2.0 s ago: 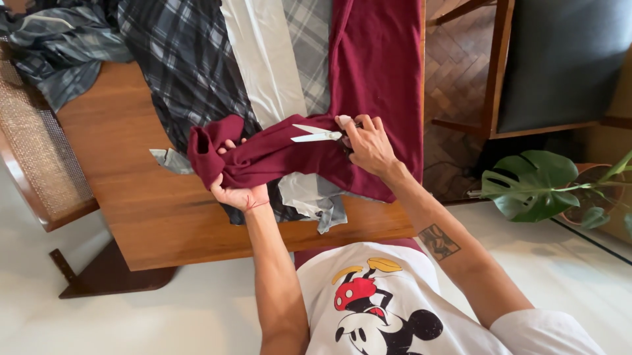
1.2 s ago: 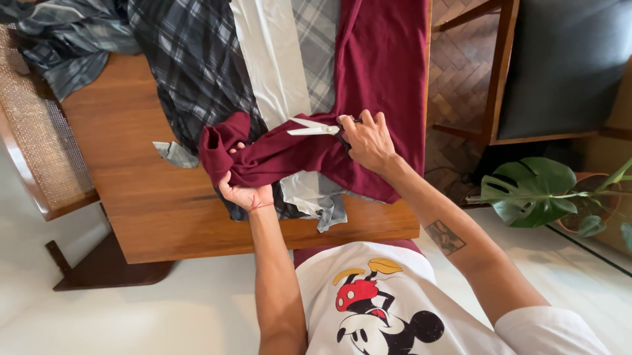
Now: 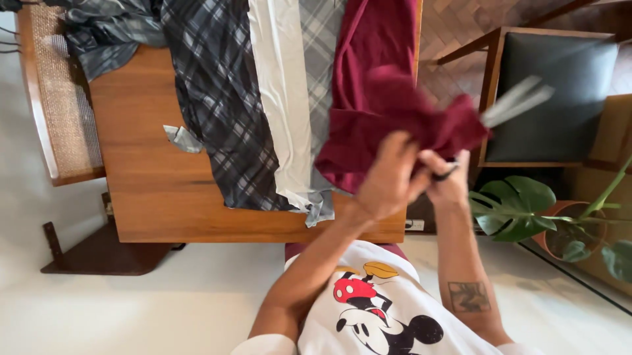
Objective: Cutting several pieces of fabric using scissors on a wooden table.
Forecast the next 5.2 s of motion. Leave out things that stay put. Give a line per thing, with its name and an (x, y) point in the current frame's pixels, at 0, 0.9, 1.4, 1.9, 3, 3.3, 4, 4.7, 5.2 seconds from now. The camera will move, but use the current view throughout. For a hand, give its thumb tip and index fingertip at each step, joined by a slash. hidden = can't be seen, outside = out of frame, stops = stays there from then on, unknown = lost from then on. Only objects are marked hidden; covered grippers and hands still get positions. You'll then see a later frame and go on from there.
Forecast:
black-handled scissors: (484, 126) (468, 118) (353, 167) (349, 162) (351, 165) (351, 164) (349, 157) (351, 146) (350, 138)
left hand: (421, 173)/(411, 142) (335, 150)/(337, 130) (349, 181)/(346, 160) (347, 181)/(346, 160) (350, 183)/(346, 159) (350, 184)/(347, 160) (346, 186)/(347, 158) (347, 179)/(347, 159) (347, 179)/(345, 161)
right hand: (425, 154)/(433, 124) (446, 130)/(463, 130) (353, 177)/(354, 198) (343, 169)/(352, 193) (345, 174)/(347, 193) (345, 173)/(345, 191) (341, 169)/(349, 180) (345, 156)/(359, 172) (344, 151)/(357, 163)

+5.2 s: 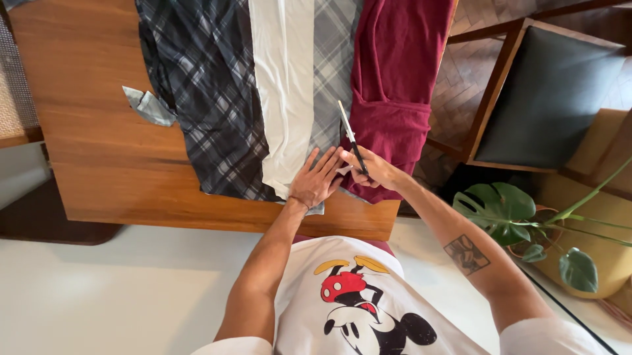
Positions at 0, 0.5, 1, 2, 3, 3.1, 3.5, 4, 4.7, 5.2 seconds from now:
black-handled scissors: (351, 137) (349, 131) (348, 124) (337, 174) (316, 137) (316, 135) (319, 131) (325, 135) stops
light grey plaid fabric: (333, 79) (333, 79) (333, 79) (330, 63) (340, 26) (343, 21) (342, 24) (341, 32) (338, 39) (337, 45)
left hand: (339, 178)/(340, 157) (339, 178)/(340, 160) (339, 178)/(340, 158) (316, 155)/(318, 124) (315, 133)/(324, 96) stops
right hand: (343, 152)/(355, 166) (342, 147)/(356, 158) (343, 141)/(347, 157) (329, 184)/(318, 202) (298, 145)/(297, 154) (297, 142)/(297, 149) (299, 140)/(299, 142) (306, 144)/(304, 150) (309, 144)/(310, 153) (310, 145)/(312, 155)

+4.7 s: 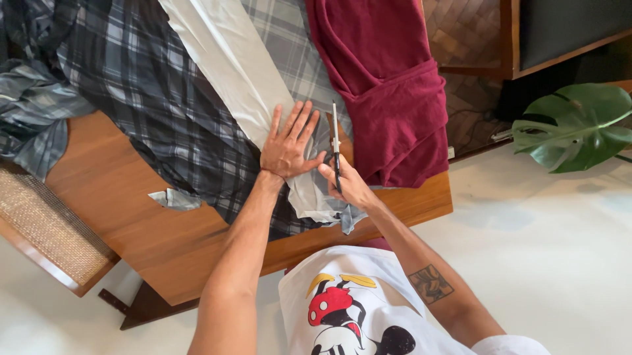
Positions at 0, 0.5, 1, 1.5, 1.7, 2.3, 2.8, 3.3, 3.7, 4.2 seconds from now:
black-handled scissors: (336, 146) (337, 145) (339, 142) (341, 136) (340, 131) (341, 122) (336, 110) (331, 97) (329, 90) (324, 80)
right hand: (322, 166)/(329, 171) (325, 166)/(332, 172) (327, 161)/(331, 170) (332, 157)/(337, 163) (333, 152)/(340, 160) (335, 142)/(345, 152) (330, 130)/(339, 141) (324, 117)/(335, 128) (322, 108)/(333, 121) (317, 97)/(329, 115)

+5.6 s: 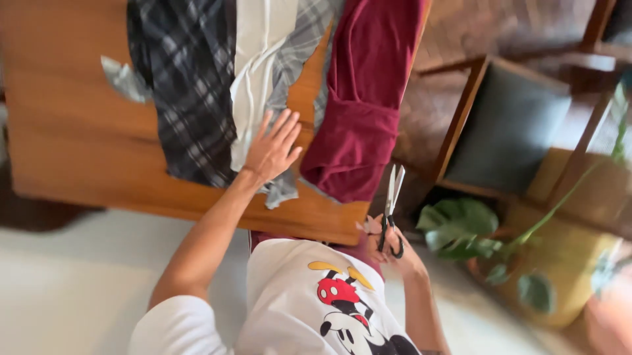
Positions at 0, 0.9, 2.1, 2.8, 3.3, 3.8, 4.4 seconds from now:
black-handled scissors: (389, 209) (465, 134) (344, 52) (323, 64) (314, 64) (306, 58) (302, 50)
burgundy garment: (363, 104) (363, 104) (363, 104) (376, 92) (362, 91) (362, 87) (369, 92)
light grey plaid fabric: (294, 64) outside stops
left hand: (300, 150)/(298, 126) (354, 241)/(343, 234) (412, 100)/(384, 114) (367, 105)/(366, 110) (296, 103)/(294, 108) (306, 103)/(300, 98) (337, 104)/(315, 102)
right hand: (392, 230)/(372, 230) (459, 158)/(457, 154) (366, 64)/(350, 57) (346, 62)/(334, 65) (338, 65)/(316, 66) (331, 64)/(322, 64) (327, 49)/(316, 53)

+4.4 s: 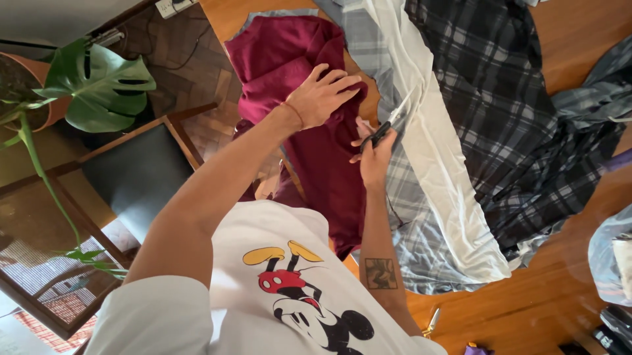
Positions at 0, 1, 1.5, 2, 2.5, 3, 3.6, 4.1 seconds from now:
black-handled scissors: (389, 121) (380, 112) (380, 148) (377, 139) (381, 137) (383, 131) (387, 162) (387, 176)
burgundy garment: (311, 133) (311, 136) (307, 136) (309, 135) (310, 135) (300, 144) (307, 153) (301, 171)
left hand: (332, 103)/(354, 90) (329, 111)/(340, 103) (290, 129)/(292, 125) (340, 84)/(316, 58) (325, 78)/(331, 55) (277, 130)/(273, 128) (272, 95)/(264, 89) (262, 118)/(261, 104)
right hand: (369, 137)/(376, 128) (363, 131)/(368, 123) (384, 163)/(372, 169) (373, 156)/(381, 164) (379, 154)/(383, 161) (381, 153)/(384, 158) (354, 177)/(380, 169) (354, 185)/(384, 185)

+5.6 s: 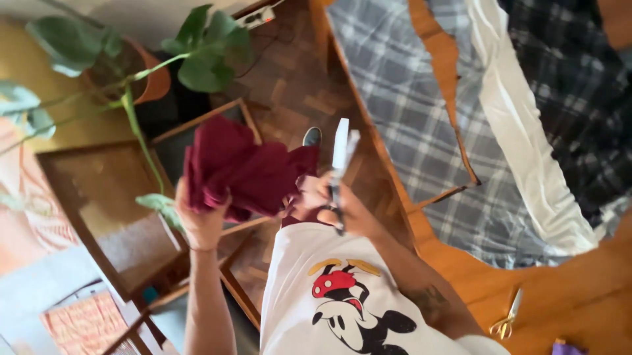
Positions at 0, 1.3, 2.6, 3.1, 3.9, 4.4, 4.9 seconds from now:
black-handled scissors: (337, 177) (480, 85) (468, 74) (466, 70) (470, 69) (468, 70) (463, 69)
burgundy garment: (242, 170) (279, 108) stops
left hand: (228, 190)/(205, 172) (448, 120)/(442, 83) (452, 106)/(439, 69) stops
right hand: (318, 213)/(327, 198) (484, 101)/(491, 109) (483, 89)/(486, 83) (477, 87)/(479, 82) (485, 84)/(482, 80) (486, 88)/(481, 79) (478, 85)/(475, 79)

